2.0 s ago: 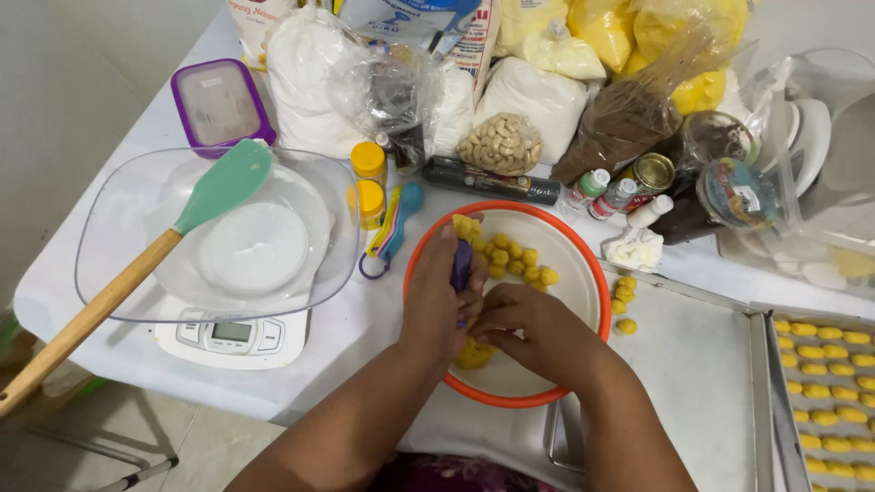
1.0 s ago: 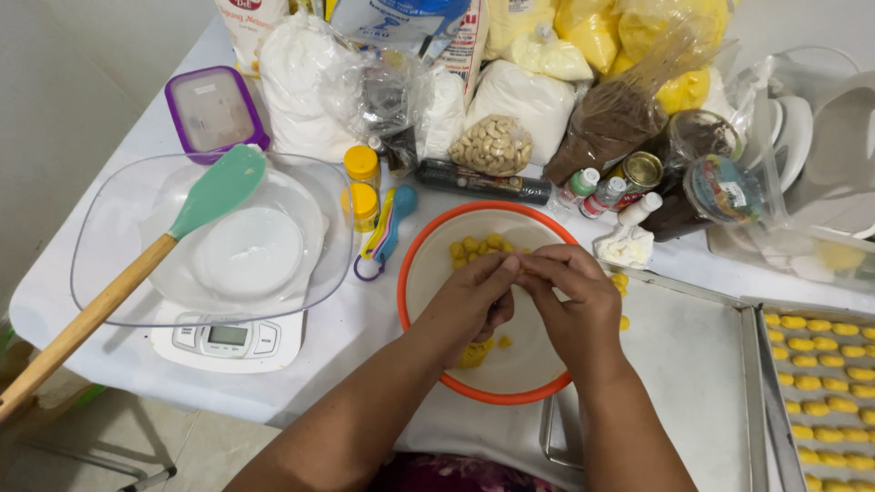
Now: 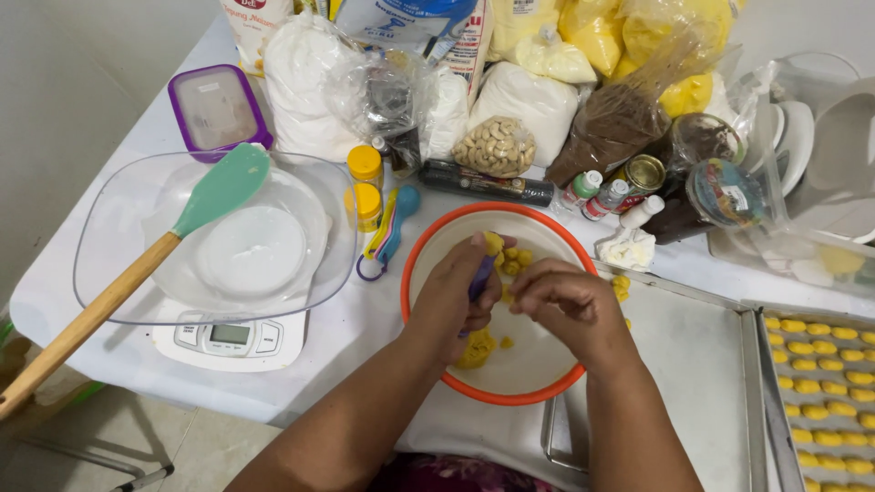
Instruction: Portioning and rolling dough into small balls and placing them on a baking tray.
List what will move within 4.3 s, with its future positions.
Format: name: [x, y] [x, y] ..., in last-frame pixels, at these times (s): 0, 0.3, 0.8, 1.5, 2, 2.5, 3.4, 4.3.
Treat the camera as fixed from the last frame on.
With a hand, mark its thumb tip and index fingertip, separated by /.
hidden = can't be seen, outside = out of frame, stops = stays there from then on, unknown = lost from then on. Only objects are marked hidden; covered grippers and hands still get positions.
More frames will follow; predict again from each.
purple measuring spoon: [481, 275] [485, 276] [507, 290] [505, 295] [506, 293] [475, 251] [469, 250] [458, 247]
small yellow dough piece: [492, 243] [494, 242] [525, 265] [522, 267] [528, 268] [528, 257] hidden hidden
left hand: [480, 231]/[510, 242] [487, 235]/[511, 244] [508, 253]/[534, 266] [514, 259]/[536, 267] [508, 249]/[526, 288] [463, 225]/[498, 226] [456, 229]/[489, 220] [447, 227]/[476, 219]
right hand: [518, 304]/[518, 307] [499, 327]/[500, 314] [532, 270]/[539, 247] [531, 268]/[535, 260] [516, 276]/[525, 256] [542, 260]/[530, 242] [504, 337]/[501, 331] [481, 333]/[476, 323]

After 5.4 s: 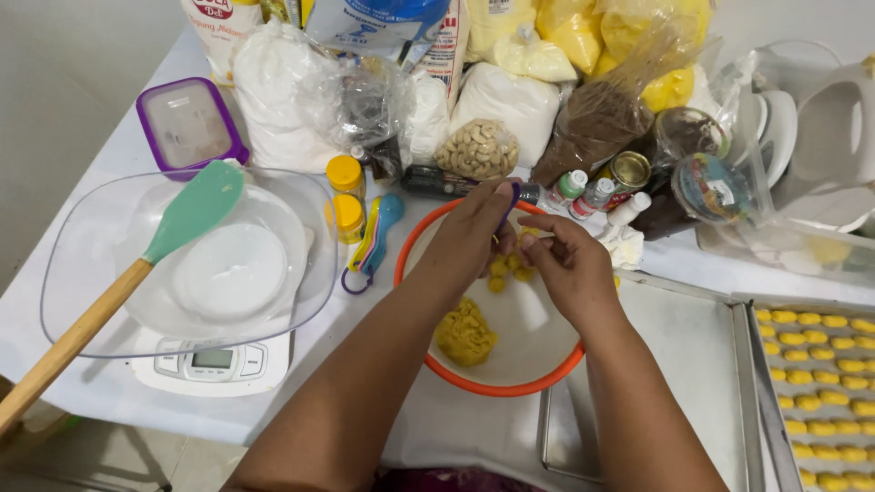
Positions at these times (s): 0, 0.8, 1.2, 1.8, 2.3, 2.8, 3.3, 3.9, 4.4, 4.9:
purple measuring spoon: [509, 206] [511, 229] [510, 249] [504, 252] [499, 255] [500, 252] [511, 254] [516, 256] [505, 250] [512, 236]
small yellow dough piece: [529, 236] [547, 222] [523, 236] [524, 237] [525, 236] [527, 232] [526, 239] [530, 243] [529, 235] [543, 225]
left hand: [509, 185]/[520, 186] [510, 218]/[523, 218] [516, 238]/[530, 243] [518, 228]/[531, 237] [513, 218]/[523, 247] [516, 221]/[533, 232] [523, 229]/[540, 237] [524, 233]/[545, 237] [517, 213]/[534, 221] [513, 203]/[529, 208]
right hand: [528, 236]/[523, 218] [541, 233]/[553, 206] [519, 238]/[524, 226] [528, 238]/[531, 229] [548, 229]/[545, 207] [543, 233]/[543, 208] [529, 241]/[533, 231] [528, 243]/[536, 234] [522, 248]/[534, 217] [547, 227]/[545, 210]

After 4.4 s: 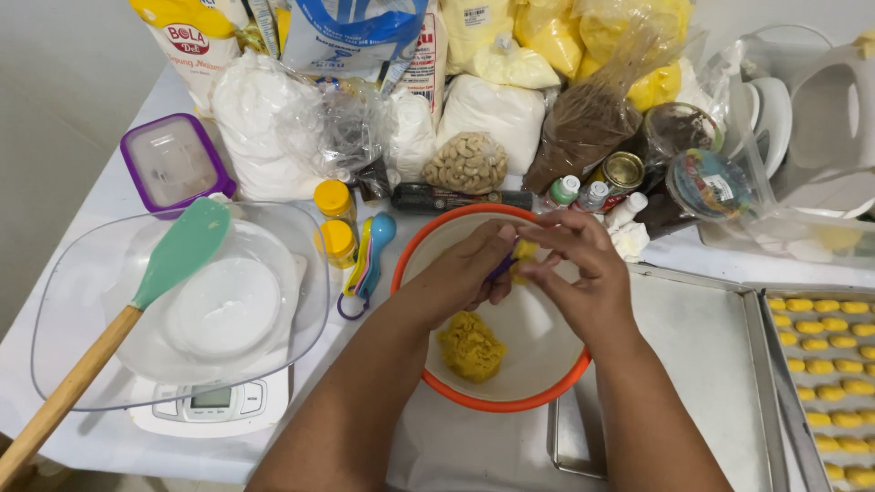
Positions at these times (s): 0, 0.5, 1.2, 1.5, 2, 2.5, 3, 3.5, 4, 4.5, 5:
purple measuring spoon: [502, 265] [508, 251] [478, 223] [481, 222] [482, 222] [480, 221] [508, 250] [506, 250] [504, 251] [502, 251] [472, 236]
small yellow dough piece: [525, 249] [538, 237] hidden hidden hidden hidden hidden hidden hidden hidden hidden
small yellow dough piece: hidden hidden hidden hidden hidden [511, 262] [527, 240] [520, 243] [523, 238] [518, 238] [486, 203]
left hand: [510, 228]/[530, 232] [504, 218]/[523, 219] [473, 198]/[487, 197] [474, 198]/[490, 197] [474, 198]/[490, 195] [473, 200]/[492, 195] [509, 228]/[520, 228] [525, 243]/[530, 243] [508, 241]/[520, 235] [521, 249]/[529, 250] [474, 201]/[493, 208]
right hand: [518, 263]/[528, 230] [543, 239]/[539, 221] [518, 250]/[509, 237] [473, 337]/[463, 316] [471, 343]/[467, 342] [499, 264]/[497, 240] [522, 254]/[539, 220] [518, 250]/[532, 235] [525, 250]/[533, 225] [522, 252]/[529, 243] [501, 290]/[493, 272]

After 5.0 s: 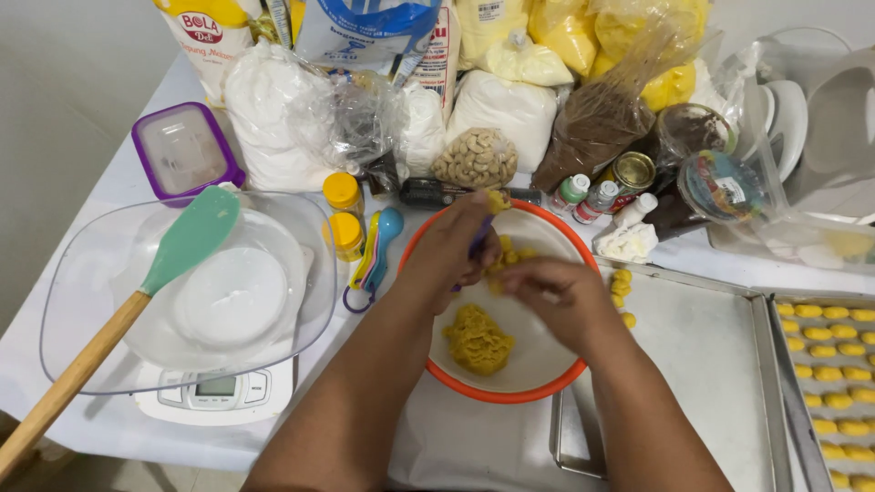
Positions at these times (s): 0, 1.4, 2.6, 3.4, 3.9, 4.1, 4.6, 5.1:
purple measuring spoon: [481, 234] [500, 263] [509, 267] [499, 233] [495, 227] [487, 223] stops
small yellow dough piece: [496, 201] [526, 241] [534, 249] [534, 244] hidden hidden hidden hidden
left hand: [484, 199]/[502, 207] [511, 236]/[533, 246] [514, 227]/[527, 277] [493, 202]/[510, 227] [486, 199]/[504, 218] [479, 195]/[500, 206] stops
right hand: [508, 288]/[501, 270] [546, 245]/[552, 227] [528, 251]/[536, 231] [539, 247]/[535, 230] [528, 263]/[513, 250] [469, 337]/[463, 312] [487, 334]/[475, 325] [496, 303]/[486, 285]

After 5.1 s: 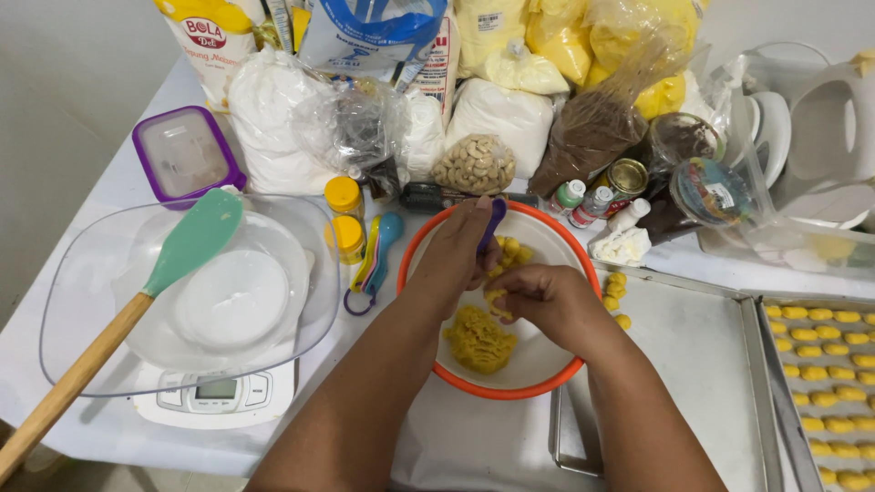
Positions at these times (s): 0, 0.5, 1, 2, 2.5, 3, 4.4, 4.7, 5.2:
purple measuring spoon: [491, 224] [510, 236] [507, 239] [501, 247] [484, 239] [505, 260] [513, 264] [513, 270] [520, 260]
small yellow dough piece: [498, 302] [537, 241] [537, 246] [518, 219] [502, 207] [530, 242] [534, 241] [538, 251] [548, 242]
left hand: [484, 200]/[504, 210] [507, 218]/[513, 228] [520, 239]/[523, 241] [508, 208]/[524, 218] [485, 203]/[514, 216] [519, 224]/[535, 237] [524, 235]/[543, 247] [528, 227]/[536, 264] [524, 227]/[530, 262]
right hand: [496, 303]/[487, 286] [536, 257]/[538, 221] [529, 252]/[540, 228] [575, 237]/[559, 225] [489, 349]/[481, 346] [529, 257]/[542, 221] [552, 242]/[555, 227] [525, 260]/[539, 236] [537, 246]/[547, 225]

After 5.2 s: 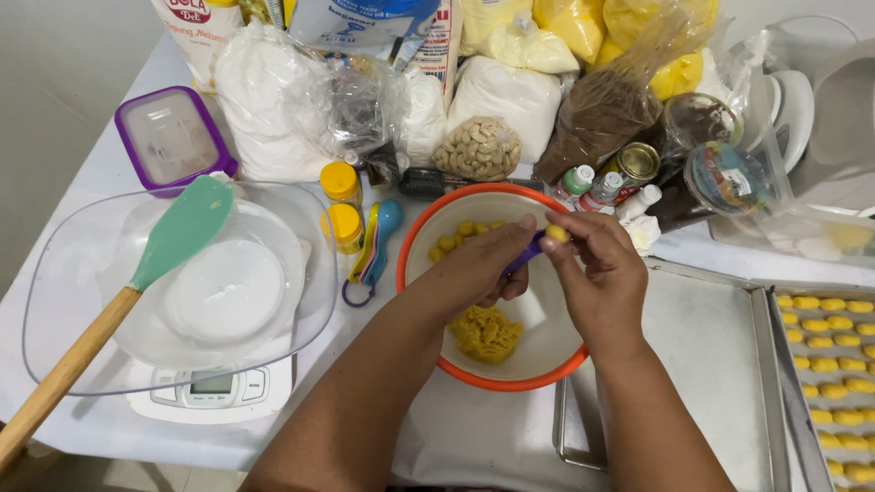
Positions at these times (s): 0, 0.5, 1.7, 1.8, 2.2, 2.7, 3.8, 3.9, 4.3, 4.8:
purple measuring spoon: [526, 253] [493, 213] [494, 214] [500, 217] [521, 240] [522, 249] [517, 260] [518, 261] [525, 266] [524, 265]
small yellow dough piece: hidden hidden [504, 277] [536, 251] [557, 230] [545, 240] [544, 236] [543, 238] [544, 245] [546, 245]
left hand: [531, 218]/[537, 255] [492, 191]/[510, 200] [494, 189]/[513, 199] [499, 192]/[517, 203] [526, 215]/[527, 222] [526, 231]/[535, 231] [534, 226]/[548, 238] [534, 228]/[551, 239] [537, 234]/[552, 241] [535, 237]/[555, 255]
right hand: [545, 238]/[556, 216] [529, 263]/[525, 255] [499, 293]/[494, 269] [527, 261]/[529, 236] [557, 247]/[559, 213] [535, 247]/[549, 228] [557, 242]/[556, 223] [553, 243]/[553, 232] [541, 253]/[554, 239] [567, 244]/[558, 244]

